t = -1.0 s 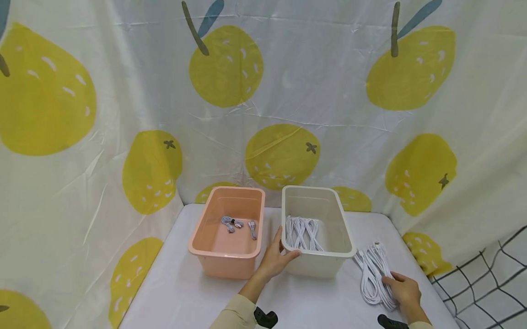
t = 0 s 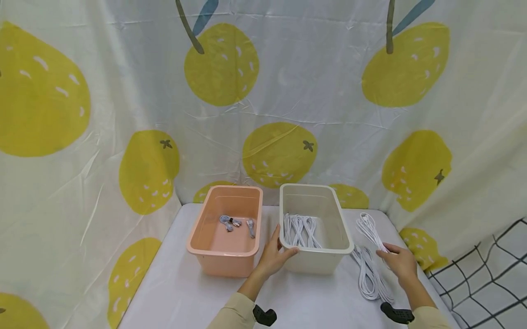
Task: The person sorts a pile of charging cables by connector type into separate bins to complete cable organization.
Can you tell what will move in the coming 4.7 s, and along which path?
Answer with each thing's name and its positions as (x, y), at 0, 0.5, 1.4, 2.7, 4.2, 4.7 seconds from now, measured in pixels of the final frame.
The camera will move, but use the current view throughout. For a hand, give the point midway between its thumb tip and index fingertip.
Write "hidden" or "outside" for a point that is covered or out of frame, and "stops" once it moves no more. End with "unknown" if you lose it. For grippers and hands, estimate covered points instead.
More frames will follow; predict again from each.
coiled white charging cable: (376, 239) (375, 230) (360, 215) (315, 235) stops
right hand: (388, 248) (388, 240) (373, 226) (344, 213) (360, 217) (372, 225)

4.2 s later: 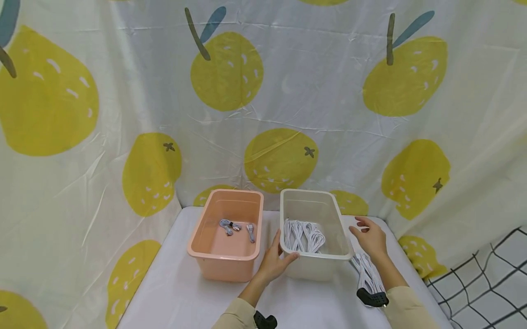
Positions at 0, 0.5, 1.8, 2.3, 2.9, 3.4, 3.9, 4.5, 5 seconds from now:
coiled white charging cable: (371, 273) (371, 273) (373, 278) (374, 278) (375, 275) (379, 266) (381, 253) (379, 243) (373, 232)
right hand: (360, 223) (371, 231) (384, 286) (384, 286) (385, 281) (389, 272) (392, 260) (390, 250) (384, 239)

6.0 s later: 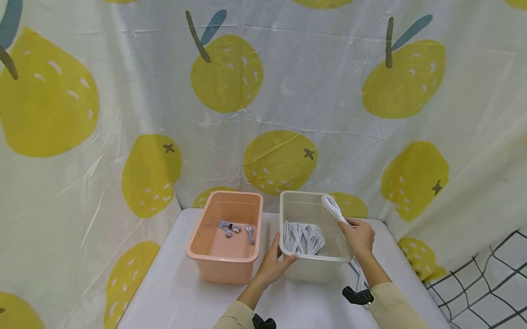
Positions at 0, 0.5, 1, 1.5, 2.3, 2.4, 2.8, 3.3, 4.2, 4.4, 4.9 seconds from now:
coiled white charging cable: (339, 216) (308, 239) stops
coiled white charging cable: (360, 277) (360, 277) (360, 277) (360, 277) (360, 277) (360, 277) (360, 277) (360, 277) (365, 279) (365, 278) (367, 269)
right hand: (349, 220) (335, 215) (336, 219) (338, 219) (362, 226) (365, 230) (373, 246) (379, 273) (376, 289) (375, 288) (376, 278)

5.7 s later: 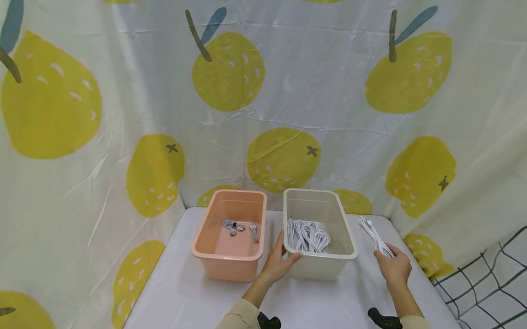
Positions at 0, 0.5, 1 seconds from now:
coiled white charging cable: (378, 240) (365, 223) hidden
right hand: (389, 250) (376, 233) unknown

